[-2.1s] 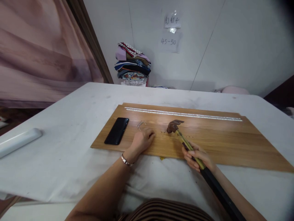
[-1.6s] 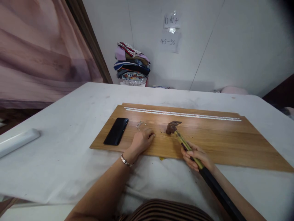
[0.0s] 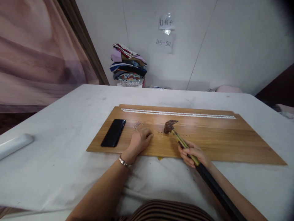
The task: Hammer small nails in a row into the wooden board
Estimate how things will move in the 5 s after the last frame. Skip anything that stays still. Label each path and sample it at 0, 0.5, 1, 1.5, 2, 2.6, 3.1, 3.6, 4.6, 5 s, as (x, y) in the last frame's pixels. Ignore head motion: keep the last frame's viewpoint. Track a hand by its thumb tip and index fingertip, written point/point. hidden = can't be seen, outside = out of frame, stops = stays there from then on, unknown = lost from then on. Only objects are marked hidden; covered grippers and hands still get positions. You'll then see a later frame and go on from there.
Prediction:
claw hammer with yellow and black handle: (193, 158) (196, 152) (146, 140) (139, 151) (141, 149) stops
left hand: (150, 135)/(151, 136) (167, 123)/(168, 126) (164, 112)/(163, 118) (161, 130)/(157, 138) (161, 133)/(158, 139) (162, 132)/(160, 137) stops
right hand: (184, 151)/(181, 146) (185, 139)/(181, 134) (159, 153)/(153, 137) (165, 168)/(157, 168) stops

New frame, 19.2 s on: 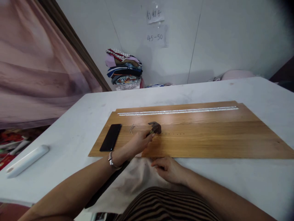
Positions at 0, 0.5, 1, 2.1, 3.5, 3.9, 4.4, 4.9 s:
claw hammer with yellow and black handle: (135, 153) (135, 152) (134, 151) (132, 150) (140, 138) (176, 125) (197, 146) (190, 155)
left hand: (154, 134)/(152, 141) (154, 133)/(152, 140) (154, 133)/(152, 139) (153, 132)/(151, 138) (157, 109)/(157, 117) (170, 86)/(172, 93) (146, 117)/(145, 122) (132, 129)/(133, 129)
right hand: (157, 170)/(152, 173) (158, 170)/(152, 174) (157, 170)/(152, 174) (156, 169)/(150, 171) (163, 144)/(159, 138) (171, 120)/(169, 108) (184, 136)/(181, 132) (178, 150)/(179, 150)

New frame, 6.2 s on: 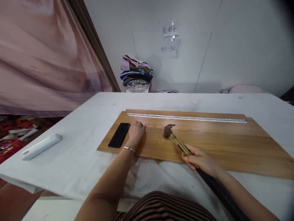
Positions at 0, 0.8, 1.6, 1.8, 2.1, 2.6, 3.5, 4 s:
left hand: (144, 126)/(142, 127) (141, 127)/(142, 127) (147, 131)/(149, 130) (152, 138)/(153, 140) (153, 139)/(153, 140) (154, 140)/(155, 142) stops
right hand: (184, 158)/(183, 156) (184, 159)/(181, 155) (183, 156)/(183, 156) (182, 158)/(183, 157) (183, 158)/(183, 157) (182, 159)/(181, 155) (181, 158)/(177, 152) (181, 158)/(178, 154)

